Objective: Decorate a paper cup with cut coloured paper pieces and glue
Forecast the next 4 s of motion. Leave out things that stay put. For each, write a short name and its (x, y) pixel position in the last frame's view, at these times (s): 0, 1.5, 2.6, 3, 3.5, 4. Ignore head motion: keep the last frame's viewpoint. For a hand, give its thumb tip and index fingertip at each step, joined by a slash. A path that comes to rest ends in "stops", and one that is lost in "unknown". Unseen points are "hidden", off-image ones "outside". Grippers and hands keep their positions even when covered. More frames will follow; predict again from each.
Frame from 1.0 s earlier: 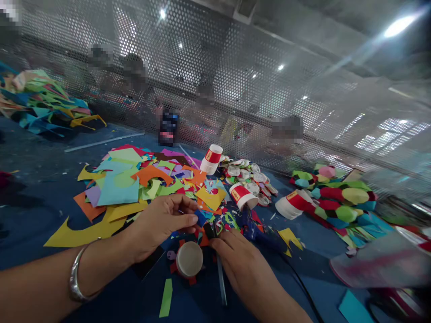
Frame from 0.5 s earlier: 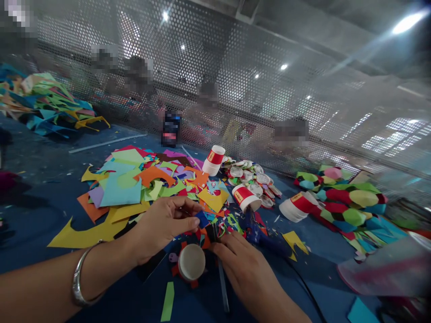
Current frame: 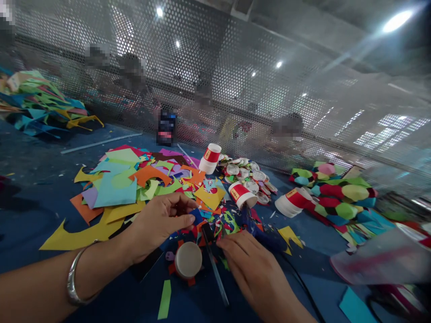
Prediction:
small dark thread snips: (208, 234) (247, 236) (209, 216) (210, 220) (211, 222) (211, 224)
left hand: (198, 219)/(197, 208) (199, 212)/(190, 211) (202, 212)/(190, 214) (205, 219)/(191, 218) (205, 221)/(192, 219) (205, 222)/(192, 222)
right hand: (231, 252)/(215, 246) (242, 239)/(245, 245) (209, 216)/(209, 227) (208, 221)/(210, 232) (210, 223)/(213, 235) (210, 224)/(215, 239)

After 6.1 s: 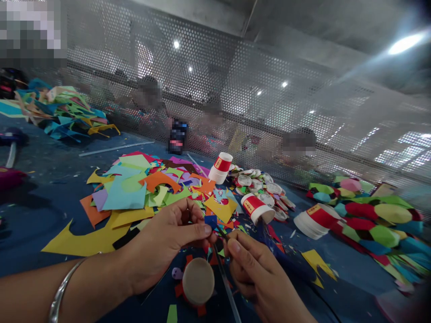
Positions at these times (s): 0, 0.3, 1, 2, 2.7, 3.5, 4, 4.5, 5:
left hand: (218, 227)/(203, 220) (217, 226)/(202, 218) (214, 220)/(206, 215) (217, 220)/(211, 220) (215, 223)/(201, 215) (213, 224)/(199, 214) (215, 227)/(204, 218) (214, 228)/(201, 220) (213, 225)/(203, 217)

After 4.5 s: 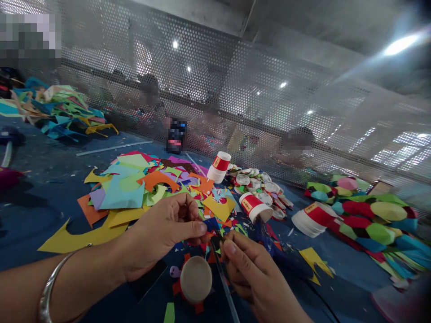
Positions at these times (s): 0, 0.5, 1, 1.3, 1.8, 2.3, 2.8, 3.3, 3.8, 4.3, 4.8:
left hand: (212, 226)/(198, 218) (210, 222)/(200, 215) (209, 221)/(202, 202) (212, 222)/(202, 206) (210, 226)/(201, 209) (211, 227)/(199, 214) (214, 233)/(203, 220) (214, 222)/(204, 218) (214, 217)/(206, 216) (214, 221)/(204, 216) (211, 236)/(204, 212)

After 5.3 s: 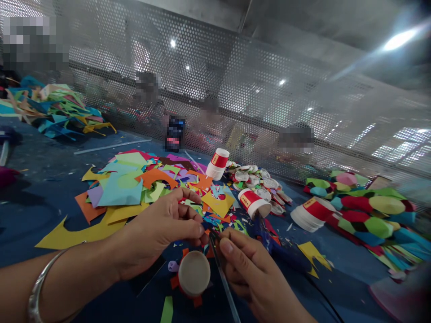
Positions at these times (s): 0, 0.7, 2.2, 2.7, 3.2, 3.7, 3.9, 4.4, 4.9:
small blue paper piece: (206, 227) (208, 226) (210, 238) (212, 234) (209, 235) (217, 239) (217, 238) (213, 239) hidden
small dark thread snips: (218, 235) (220, 228) (229, 233) (225, 236) (227, 239) (229, 237) (229, 235) (238, 225) (244, 234)
left hand: (209, 231)/(203, 200) (210, 220)/(204, 203) (214, 237)/(211, 213) (215, 243)/(209, 213) (216, 244)/(209, 220) (225, 248)/(215, 241) (226, 246)/(214, 244) (220, 237)/(212, 234) (206, 259)/(201, 263)
right hand: (219, 239)/(226, 259) (223, 229)/(231, 253) (219, 233)/(220, 241) (211, 238)/(213, 244) (211, 245)/(216, 250) (215, 243)/(220, 248) (216, 239)/(221, 248) (226, 225)/(226, 231) (236, 235)/(237, 227)

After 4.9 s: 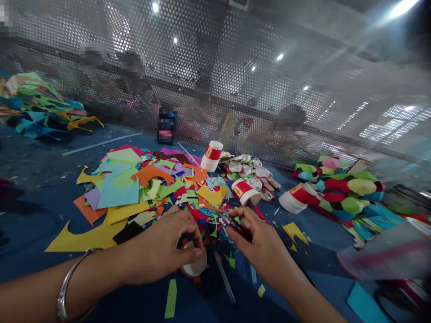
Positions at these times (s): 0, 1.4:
small dark thread snips: (235, 225) (227, 243)
left hand: (202, 250)/(198, 253) (195, 250)/(201, 240)
right hand: (228, 226)/(229, 219) (235, 275)/(214, 261)

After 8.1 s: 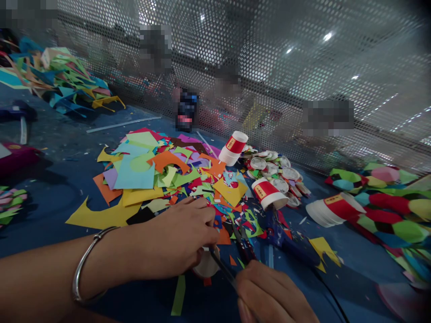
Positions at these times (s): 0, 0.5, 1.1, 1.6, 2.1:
left hand: (204, 249)/(206, 252) (207, 252)/(207, 256) (210, 279)/(201, 273) (212, 268)/(219, 253) (203, 268)/(215, 255)

